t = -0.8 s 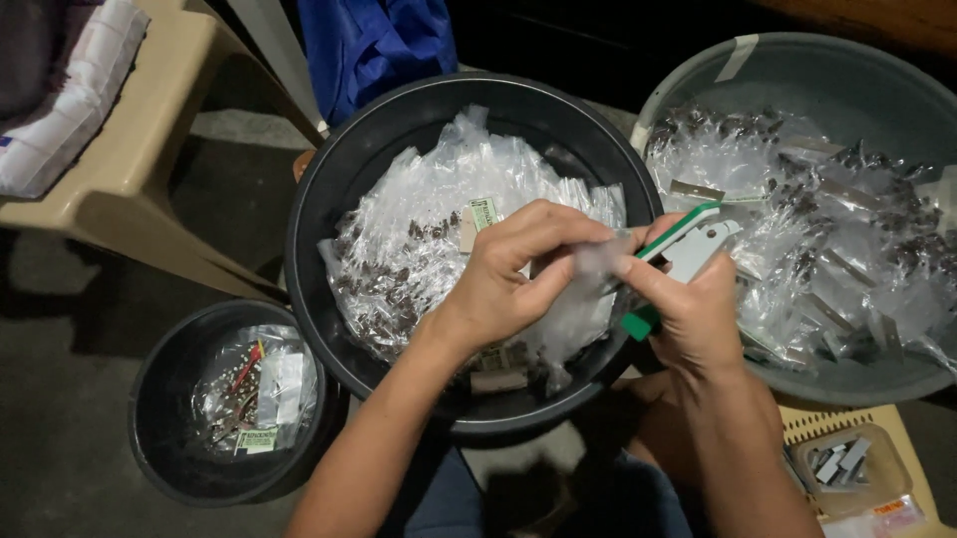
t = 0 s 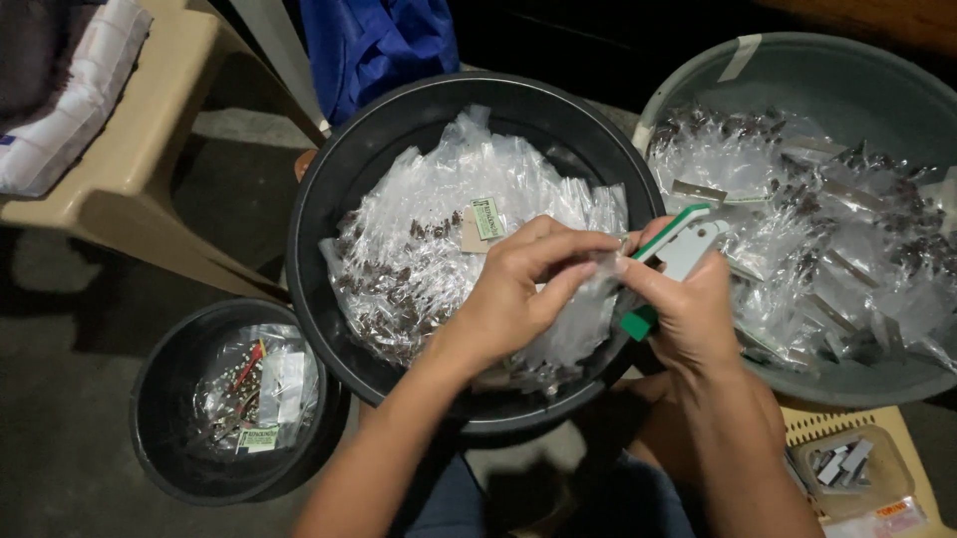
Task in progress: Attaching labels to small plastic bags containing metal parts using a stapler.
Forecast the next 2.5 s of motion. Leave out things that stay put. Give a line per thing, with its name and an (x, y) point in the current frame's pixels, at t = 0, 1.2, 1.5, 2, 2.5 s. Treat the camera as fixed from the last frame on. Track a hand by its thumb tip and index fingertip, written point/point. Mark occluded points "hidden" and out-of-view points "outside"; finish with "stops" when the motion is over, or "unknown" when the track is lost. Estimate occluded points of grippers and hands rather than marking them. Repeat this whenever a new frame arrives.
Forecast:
green and white stapler: (673, 260) (658, 215) (661, 210) (649, 212) (672, 256)
small clear plastic bag with label: (576, 317) (581, 312) (589, 317) (594, 316) (574, 292)
left hand: (594, 264)/(609, 236) (607, 282)/(591, 261) (602, 284)/(584, 265) (606, 283)/(588, 268) (566, 260)/(535, 243)
right hand: (603, 261)/(638, 242) (646, 174)/(641, 219) (646, 165)/(645, 211) (633, 175)/(630, 213) (619, 246)/(639, 240)

